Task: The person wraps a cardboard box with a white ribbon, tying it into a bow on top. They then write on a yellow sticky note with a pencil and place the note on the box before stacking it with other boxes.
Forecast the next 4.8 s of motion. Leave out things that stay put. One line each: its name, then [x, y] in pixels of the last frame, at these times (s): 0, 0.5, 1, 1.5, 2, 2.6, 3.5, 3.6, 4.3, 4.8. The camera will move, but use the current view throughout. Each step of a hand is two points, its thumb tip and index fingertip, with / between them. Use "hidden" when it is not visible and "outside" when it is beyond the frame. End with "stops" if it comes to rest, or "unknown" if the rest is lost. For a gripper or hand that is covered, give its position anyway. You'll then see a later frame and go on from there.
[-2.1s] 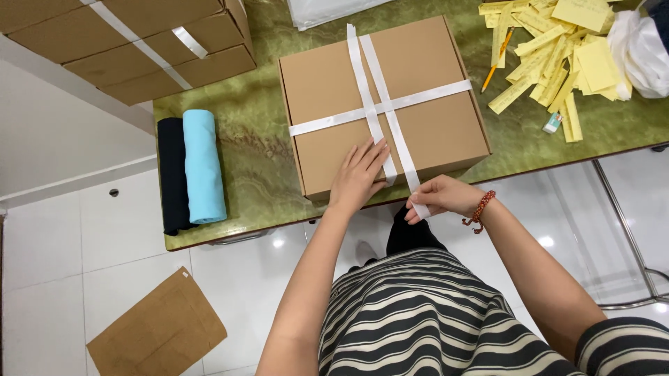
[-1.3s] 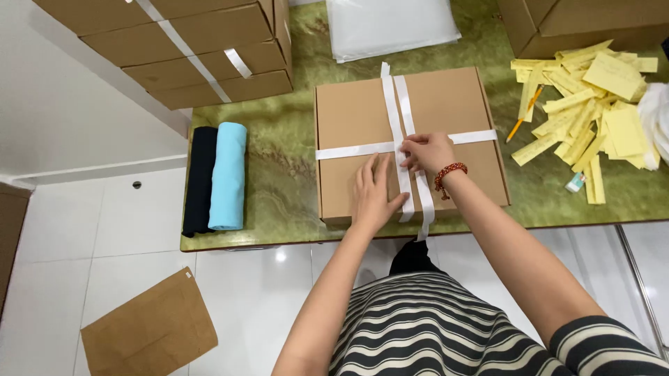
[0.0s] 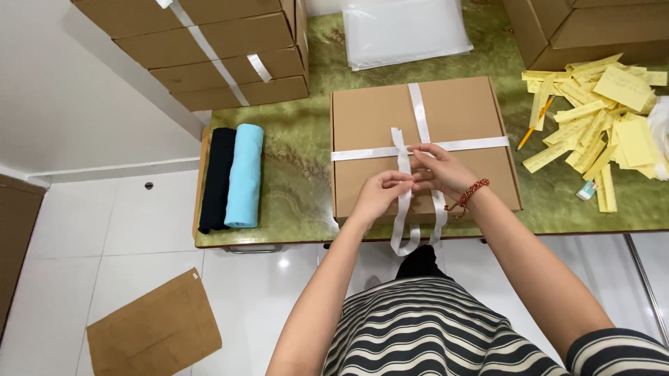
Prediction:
white ribbon: [410, 155] [418, 158] [424, 156] [419, 147] [415, 144] [417, 142] [416, 147] [417, 145] stops
left hand: [415, 185]/[415, 176] [394, 180]/[397, 175] [392, 168]/[395, 163] [404, 140]/[400, 129] [415, 82]/[407, 73] [414, 88]/[409, 87] [430, 156]/[427, 155] [433, 156]/[429, 158] [429, 155]/[423, 153] [418, 153]/[416, 150]
right hand: [413, 152]/[408, 152] [419, 167]/[405, 173] [416, 165]/[403, 169] [411, 151]/[400, 157] [404, 126]/[412, 128] [407, 105]/[407, 99] [403, 106]/[406, 108] [405, 103]/[408, 106] [408, 103]/[410, 105] [425, 88]/[422, 99]

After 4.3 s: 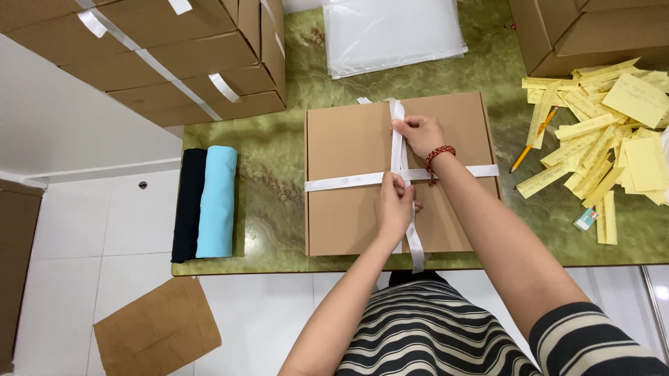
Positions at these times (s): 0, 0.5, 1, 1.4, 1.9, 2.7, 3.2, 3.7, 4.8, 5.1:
white ribbon: [400, 173] [401, 177] [412, 188] [417, 197] [415, 199] [413, 194] [401, 196] stops
flat brown cardboard box: [400, 174] [400, 174] [412, 186] [416, 192] [408, 191] stops
left hand: [411, 188]/[404, 186] [399, 188]/[396, 185] [397, 196]/[412, 191] [405, 201]/[408, 201] [405, 204]/[407, 202] [396, 197]/[411, 195] [386, 203]/[384, 206] [393, 157]/[396, 168] [408, 194]/[415, 186] [410, 195]/[417, 184]
right hand: [392, 124]/[395, 125] [405, 117]/[403, 128] [449, 151]/[447, 163] [479, 219]/[488, 195] [444, 216]/[454, 207] [444, 213]/[440, 220] [449, 195]/[444, 205] [428, 181]/[436, 200] [412, 195]/[402, 187] [409, 195]/[398, 187]

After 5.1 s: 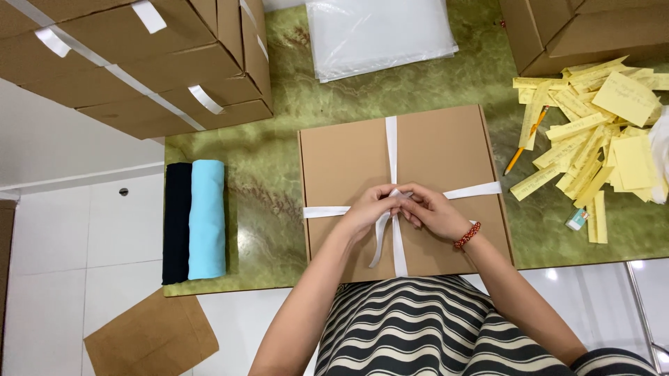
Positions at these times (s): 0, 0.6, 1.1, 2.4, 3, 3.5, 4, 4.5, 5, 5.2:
white ribbon: [396, 197] [400, 198] [406, 206] [400, 199] [403, 202] [400, 197] [404, 201] [401, 201] [421, 204] [422, 207]
left hand: [403, 201]/[410, 189] [404, 193]/[405, 185] [410, 207]/[407, 192] [360, 207]/[360, 198] [381, 227]/[381, 220] [414, 216]/[416, 206] [390, 189]/[390, 183] [389, 223]/[389, 219] [422, 222]/[424, 210] [422, 219]/[423, 209]
right hand: [403, 202]/[391, 193] [414, 198]/[411, 189] [421, 194]/[419, 184] [447, 195]/[444, 187] [428, 165]/[423, 154] [407, 172]/[403, 165] [432, 233]/[439, 224] [437, 188]/[439, 183] [443, 187]/[443, 185] [445, 190]/[445, 188]

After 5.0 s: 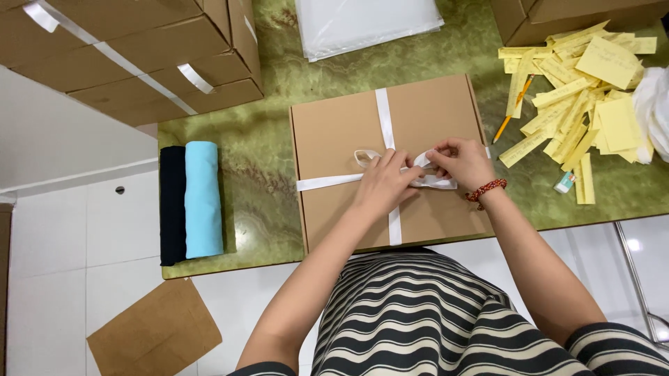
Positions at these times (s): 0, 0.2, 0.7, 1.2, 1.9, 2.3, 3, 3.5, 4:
white ribbon: [412, 173] [413, 176] [403, 167] [394, 171] [387, 170] [388, 169] [395, 169] stops
left hand: [413, 190]/[414, 177] [413, 187]/[413, 177] [405, 160]/[400, 158] [373, 144]/[371, 145] [377, 187]/[374, 187] [364, 204]/[360, 205] [366, 159]/[354, 147] [355, 165]/[356, 159] [347, 175]/[350, 158]
right hand: [432, 156]/[433, 154] [435, 158]/[435, 157] [433, 183]/[433, 178] [424, 165]/[430, 164] [393, 175]/[390, 169] [393, 174]/[391, 169] [427, 149]/[439, 143] [432, 154]/[437, 155] [442, 160]/[446, 156]

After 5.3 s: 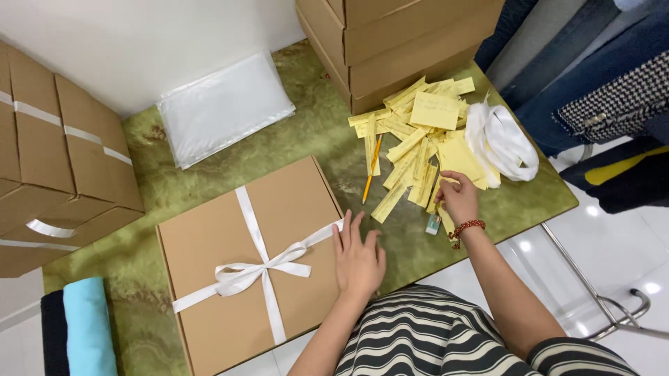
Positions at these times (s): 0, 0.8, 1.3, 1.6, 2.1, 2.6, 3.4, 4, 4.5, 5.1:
yellow sticky note: [435, 111] [435, 111] [384, 155] [373, 164] [375, 185] [374, 191] [378, 196] [379, 197] [362, 204] [261, 218]
left hand: [380, 250]/[377, 237] [373, 225]/[375, 217] [388, 174]/[373, 150] [381, 176]/[362, 155] [380, 187]/[369, 173] [361, 188]/[354, 180] [368, 191]/[362, 185] [362, 193]/[362, 190] [348, 205]/[341, 207] [256, 231]/[249, 226]
right hand: [442, 181]/[441, 175] [449, 122]/[452, 125] [404, 155]/[399, 156] [394, 158]/[390, 160] [385, 160]/[376, 141] [375, 169]/[371, 162] [376, 186]/[371, 181] [381, 184]/[377, 182] [378, 186]/[379, 183] [359, 196]/[371, 193]

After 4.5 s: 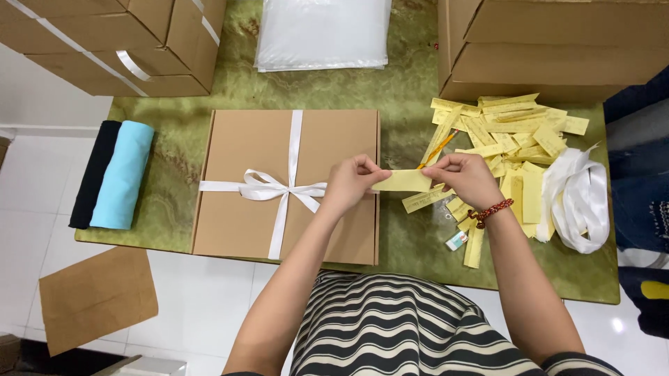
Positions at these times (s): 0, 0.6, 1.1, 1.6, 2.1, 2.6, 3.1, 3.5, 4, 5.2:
yellow sticky note: [402, 181] [302, 143] [307, 143] [283, 138] [281, 128] stops
orange pencil: [438, 149] [410, 158] [392, 144] [304, 134] [292, 135] [287, 133] [287, 134] [289, 136] [294, 138] [301, 135]
left hand: [388, 176]/[380, 175] [294, 156]/[290, 148] [304, 149]/[307, 145] [296, 143]/[295, 136] [293, 136]/[286, 117] [293, 139]/[287, 118] [292, 139]/[287, 118] [292, 139]/[287, 119] [292, 139]/[288, 119] [294, 140]/[291, 130]
right hand: [426, 174]/[428, 173] [400, 178]/[413, 180] [395, 182]/[397, 181] [315, 132]/[320, 128] [319, 129]/[321, 121] [306, 142]/[304, 137] [307, 140]/[305, 136] [309, 142]/[307, 137] [312, 143]/[310, 139] [319, 137]/[320, 132]

